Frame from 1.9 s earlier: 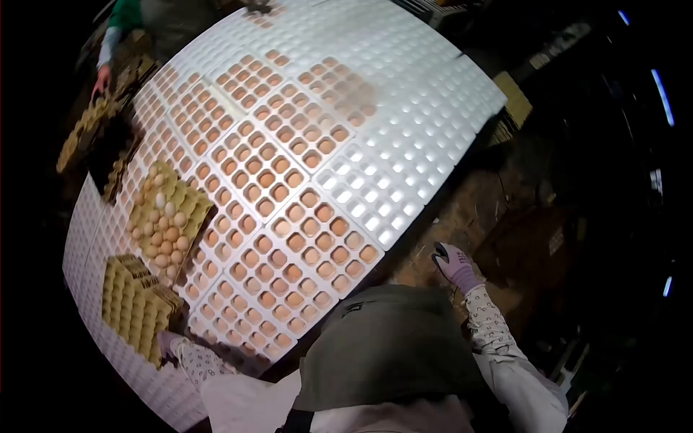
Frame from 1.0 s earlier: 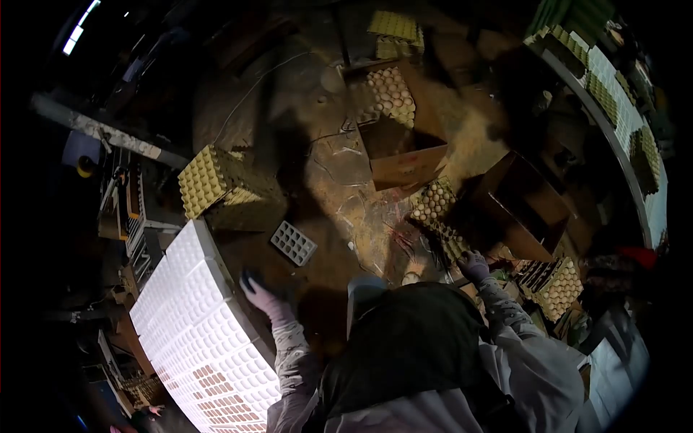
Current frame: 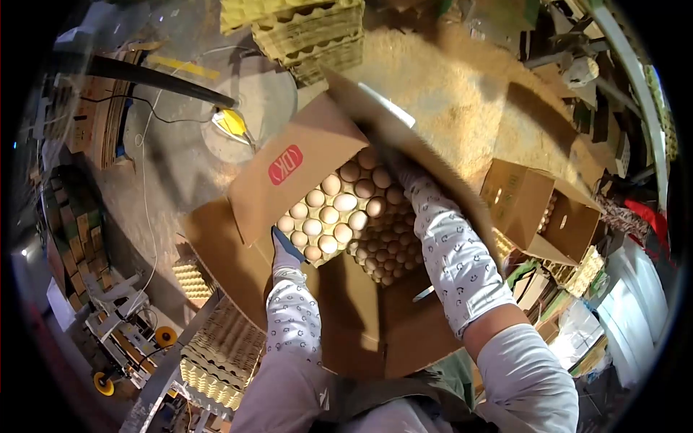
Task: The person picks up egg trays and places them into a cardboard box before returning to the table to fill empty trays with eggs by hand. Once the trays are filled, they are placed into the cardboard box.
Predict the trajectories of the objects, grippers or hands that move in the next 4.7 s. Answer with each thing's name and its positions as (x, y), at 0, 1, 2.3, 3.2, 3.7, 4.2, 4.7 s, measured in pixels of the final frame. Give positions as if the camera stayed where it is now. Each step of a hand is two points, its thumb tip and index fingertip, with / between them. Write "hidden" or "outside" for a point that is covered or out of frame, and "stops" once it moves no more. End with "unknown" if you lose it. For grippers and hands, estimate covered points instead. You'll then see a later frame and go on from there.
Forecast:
yellow pulp egg tray: (338, 206) (377, 283) outside stops
left hand: (271, 219)/(286, 215) (309, 317)/(319, 295) outside outside outside outside outside
right hand: (390, 136)/(391, 136) (441, 252)/(430, 237) (236, 428)/(235, 423) outside outside outside outside

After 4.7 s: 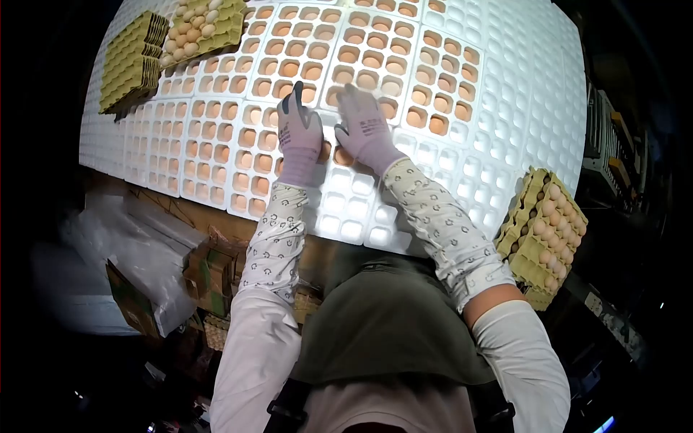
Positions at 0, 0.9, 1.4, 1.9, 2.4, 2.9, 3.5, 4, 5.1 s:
handful of brown eggs: hidden (566, 222) (565, 229) (541, 250) (334, 215) hidden hidden hidden hidden
handful of brown eggs: hidden (583, 278) (578, 249) (579, 259) (404, 230) hidden hidden hidden hidden
handful of brown eggs: hidden hidden hidden hidden hidden hidden hidden (569, 268) (493, 269)
handful of brown eggs: hidden hidden hidden hidden hidden hidden hidden (569, 291) (550, 275)
left hand: (311, 114)/(299, 87) (574, 217)/(569, 214) (556, 247)/(560, 240) (543, 268)/(551, 240) (346, 223)/(327, 209) (309, 179)/(288, 151) (457, 207)/(460, 171) (571, 273)/(570, 260) (496, 279)/(499, 256)
right hand: (339, 126)/(343, 95) (583, 285)/(585, 272) (567, 259)/(577, 244) (589, 260)/(580, 249) (404, 241)/(410, 223) (336, 190)/(341, 164) (555, 285)/(570, 279) (568, 297)/(572, 283) (558, 275)/(546, 262)

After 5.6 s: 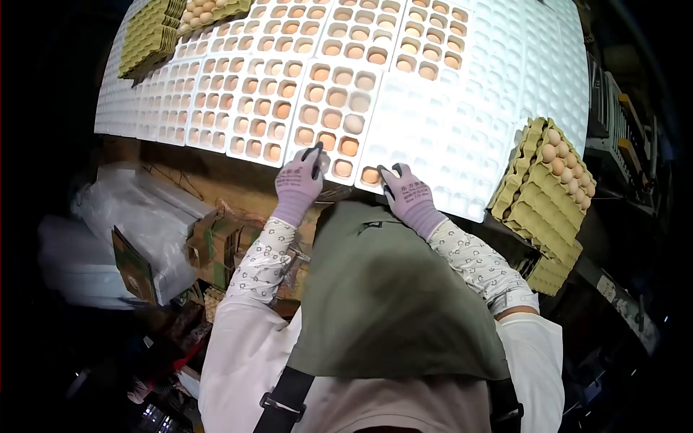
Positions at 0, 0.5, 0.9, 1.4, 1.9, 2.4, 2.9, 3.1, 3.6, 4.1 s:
handful of brown eggs: hidden hidden hidden (569, 159) (588, 178) (410, 165) (388, 148) hidden hidden hidden
handful of brown eggs: hidden hidden hidden (584, 196) (588, 203) (533, 178) (411, 155) hidden hidden hidden
handful of brown eggs: hidden hidden hidden hidden hidden hidden hidden hidden (562, 146) (560, 111)
handful of brown eggs: hidden hidden hidden hidden hidden hidden hidden hidden (588, 177) (606, 203)
left hand: (323, 171)/(319, 146) (317, 159)/(308, 133) (549, 176)/(564, 155) (558, 179)/(570, 167) (587, 179)/(588, 171) (406, 154)/(415, 158) (389, 144)/(380, 117) (391, 113)/(387, 85) (498, 138)/(506, 103) (573, 123)/(571, 114)
right hand: (383, 195)/(382, 170) (412, 210)/(417, 177) (573, 203)/(581, 188) (579, 205)/(586, 191) (589, 205)/(596, 205) (540, 182)/(527, 166) (418, 151)/(424, 126) (403, 149)/(413, 118) (584, 189)/(596, 177) (602, 196)/(603, 189)

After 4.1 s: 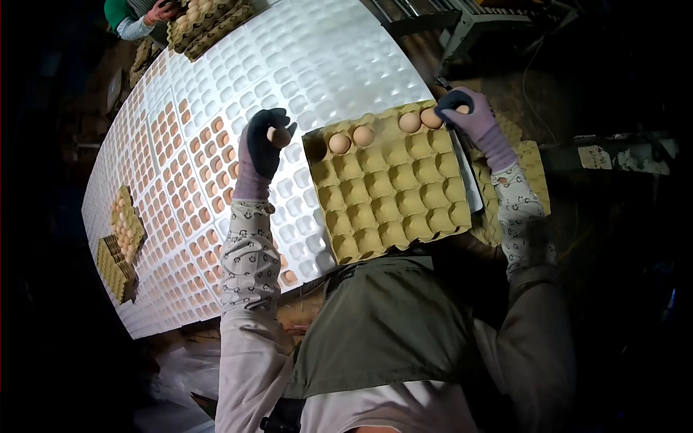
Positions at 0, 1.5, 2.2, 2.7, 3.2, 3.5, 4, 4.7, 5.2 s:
yellow pulp egg tray: (388, 182) (388, 182) (388, 182) (361, 169) (183, 251) stops
handful of brown eggs: (278, 136) (223, 239) hidden hidden hidden hidden hidden hidden hidden
handful of brown eggs: (458, 110) (245, 215) hidden hidden hidden hidden hidden hidden hidden
handful of brown eggs: hidden hidden hidden hidden hidden (343, 247) (327, 203) (239, 122) hidden
handful of brown eggs: hidden hidden hidden hidden hidden (404, 229) (390, 199) (266, 120) hidden
left hand: (296, 127)/(292, 119) (233, 246)/(223, 233) (239, 224)/(224, 209) (289, 240)/(281, 216) (308, 263)/(298, 242) (343, 245)/(342, 234) (333, 221)/(331, 197) (236, 124)/(239, 124) (217, 107)/(205, 95)
right hand: (444, 112)/(440, 102) (251, 234)/(243, 213) (410, 160)/(442, 140) (450, 175)/(455, 160) (380, 262)/(374, 244) (411, 236)/(407, 213) (390, 207)/(385, 191) (266, 124)/(276, 109) (224, 93)/(230, 75)

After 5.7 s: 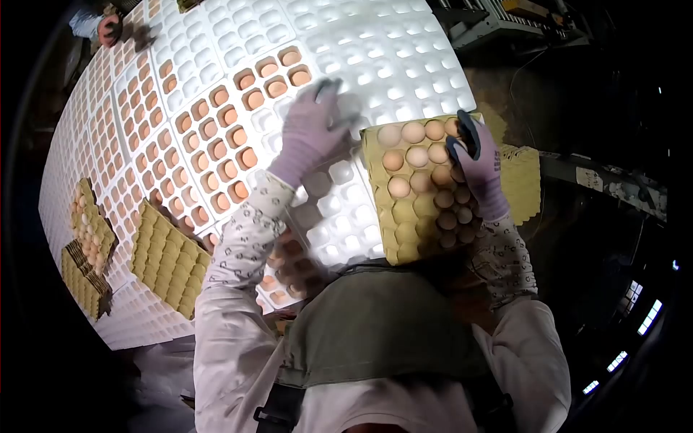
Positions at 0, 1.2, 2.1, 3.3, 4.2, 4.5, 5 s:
handful of brown eggs: hidden (379, 131) (321, 41) hidden hidden hidden hidden
handful of brown eggs: hidden (443, 126) (355, 54) hidden hidden hidden hidden
handful of brown eggs: hidden hidden hidden (463, 223) (480, 207) (444, 142) (386, 28)
handful of brown eggs: hidden hidden hidden (511, 235) (492, 208) (518, 168) (427, 44)
left hand: (354, 121)/(337, 83) (369, 116)/(383, 116) (326, 40)/(321, 22) (463, 236)/(460, 216) (487, 212)/(480, 192) (455, 155)/(451, 119) (413, 44)/(409, 28)
right hand: (450, 141)/(461, 115) (446, 139)/(445, 125) (366, 50)/(369, 38) (513, 245)/(511, 222) (496, 215)/(500, 199) (516, 161)/(498, 150) (431, 39)/(436, 31)

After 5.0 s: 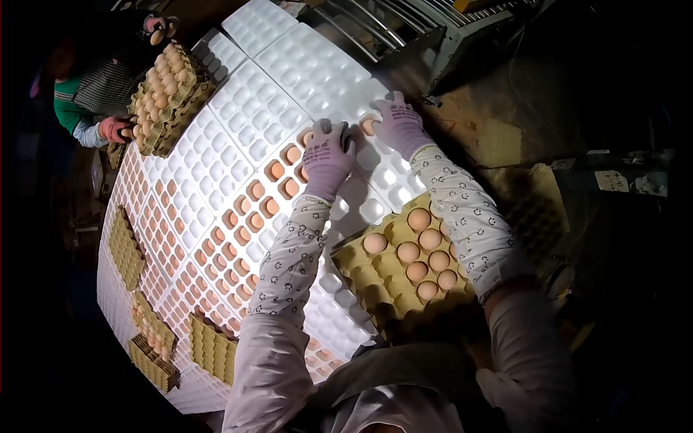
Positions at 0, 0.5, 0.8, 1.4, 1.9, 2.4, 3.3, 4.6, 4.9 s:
yellow pulp egg tray: (409, 271) (409, 271) (409, 271) (409, 271) (409, 271) (409, 271) (409, 271) (409, 271) (428, 271)
handful of brown eggs: hidden hidden hidden (438, 271) (412, 235) (274, 275) hidden hidden hidden
handful of brown eggs: hidden hidden hidden (503, 255) (474, 219) (431, 216) (336, 173) hidden hidden
left hand: (350, 141)/(341, 123) (371, 112)/(359, 86) (420, 204)/(416, 163) (451, 277)/(447, 258) (436, 246)/(438, 227) (261, 270)/(273, 265) (253, 243)/(234, 232) (362, 266)/(345, 235) (392, 272)/(387, 241)
right hand: (372, 119)/(377, 103) (385, 98)/(385, 81) (473, 216)/(469, 189) (488, 268)/(486, 247) (464, 223)/(466, 207) (422, 230)/(425, 209) (322, 166)/(331, 157) (456, 209)/(456, 189) (465, 258)/(466, 235)

